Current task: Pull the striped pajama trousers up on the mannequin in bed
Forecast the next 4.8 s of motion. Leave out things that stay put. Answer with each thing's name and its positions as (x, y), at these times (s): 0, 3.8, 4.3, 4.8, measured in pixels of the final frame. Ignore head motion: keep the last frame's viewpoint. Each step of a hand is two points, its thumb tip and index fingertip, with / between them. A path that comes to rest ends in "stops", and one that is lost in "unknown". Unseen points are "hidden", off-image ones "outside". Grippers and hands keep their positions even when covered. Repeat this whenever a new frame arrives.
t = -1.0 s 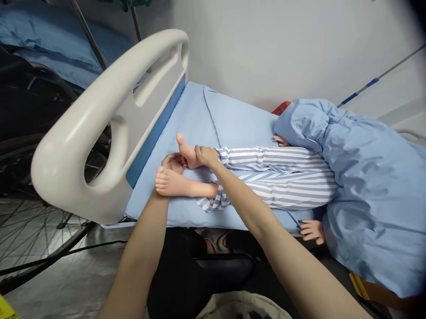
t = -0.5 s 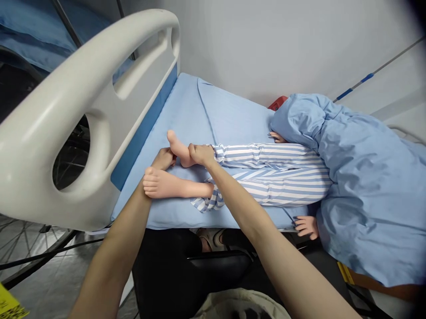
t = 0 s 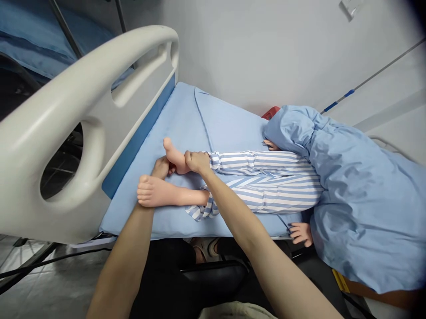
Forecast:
left hand: (143, 177)/(149, 181) (134, 181)/(144, 182) (154, 200)/(155, 203) unknown
right hand: (180, 164)/(187, 160) (182, 188)/(182, 189) (182, 188)/(184, 188) (218, 198)/(215, 185)

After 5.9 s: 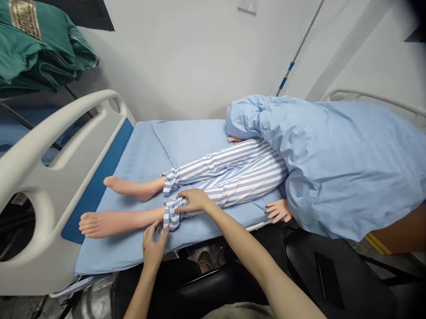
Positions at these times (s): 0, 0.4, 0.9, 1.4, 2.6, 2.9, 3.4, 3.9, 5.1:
blue and white striped pajama trousers: (228, 177) (228, 177) (223, 180) (224, 182) (220, 182) (218, 181) (217, 179) (215, 181) (219, 176)
left hand: (167, 226)/(162, 220) (157, 219)/(156, 215) (129, 225)/(114, 231) (135, 215)/(136, 212) (154, 183)/(153, 179) (161, 194)/(163, 191) (171, 196)/(171, 196) (172, 195)/(172, 197) (165, 165)/(166, 166)
right hand: (176, 211)/(178, 197) (181, 201)/(180, 197) (232, 179)/(230, 179) (232, 181)/(232, 183) (232, 181)/(232, 183) (232, 181)/(232, 183) (233, 181)/(234, 183) (207, 180)/(206, 181) (170, 153)/(173, 160)

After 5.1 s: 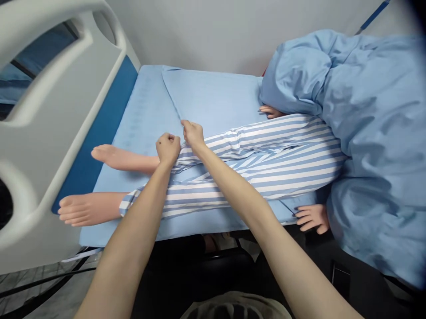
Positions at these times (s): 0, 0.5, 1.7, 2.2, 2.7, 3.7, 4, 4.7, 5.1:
blue and white striped pajama trousers: (246, 163) (246, 165) (241, 163) (246, 162) (249, 162) (245, 168) (245, 173) (247, 164) (243, 162)
left hand: (176, 135)/(177, 137) (186, 125)/(191, 128) (235, 123)/(235, 126) (249, 119)/(248, 123) (249, 127)/(249, 127) (182, 179)/(185, 180) (182, 178)/(185, 179) (179, 138)/(180, 141) (199, 126)/(198, 127)
right hand: (182, 119)/(187, 130) (213, 114)/(218, 122) (260, 101)/(255, 113) (271, 107)/(269, 117) unknown

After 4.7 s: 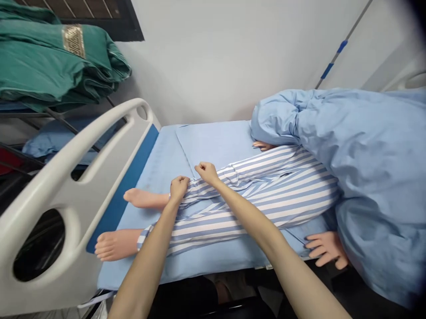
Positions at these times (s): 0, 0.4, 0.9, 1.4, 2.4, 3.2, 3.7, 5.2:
blue and white striped pajama trousers: (246, 193) (243, 192) (241, 193) (240, 191) (244, 195) (246, 202) (243, 197) (238, 194)
left hand: (187, 177)/(188, 179) (202, 166)/(202, 166) (218, 161)/(217, 162) (231, 160)/(232, 160) (177, 184)/(179, 183) (171, 205)/(175, 205) (183, 182)/(187, 181) (225, 157)/(226, 157)
right hand: (197, 167)/(202, 172) (216, 158)/(220, 164) (232, 153)/(233, 158) (245, 151)/(247, 157) (257, 153)/(258, 154) (168, 183)/(171, 185) (189, 169)/(192, 173) (252, 149)/(259, 151)

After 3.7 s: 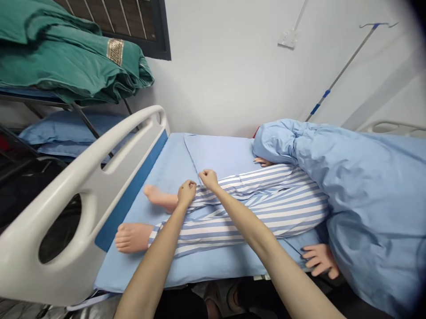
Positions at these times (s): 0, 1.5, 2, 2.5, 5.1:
blue and white striped pajama trousers: (250, 206) (243, 203) (245, 204) (248, 201) (241, 207)
left hand: (195, 186)/(197, 185) (234, 167)/(235, 167) (247, 171)/(249, 171) (251, 179)/(251, 178) (209, 208)/(206, 212)
right hand: (202, 174)/(205, 178) (258, 164)/(264, 166) unknown

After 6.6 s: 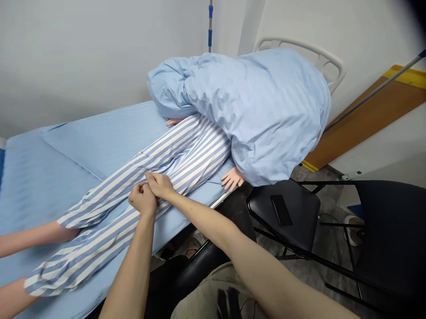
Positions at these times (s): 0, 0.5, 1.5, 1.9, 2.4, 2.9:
blue and white striped pajama trousers: (150, 184) (150, 183) (153, 180) (153, 180) (165, 183) (165, 178)
left hand: (146, 185)/(148, 184) (148, 187)/(152, 184) (176, 169)/(179, 170) (178, 170)/(180, 171) (189, 211)/(194, 209) unknown
right hand: (145, 174)/(146, 184) (171, 157)/(174, 166) (191, 134)/(189, 146) (197, 139)/(200, 145) (198, 141)/(201, 146) (201, 149)/(203, 152)

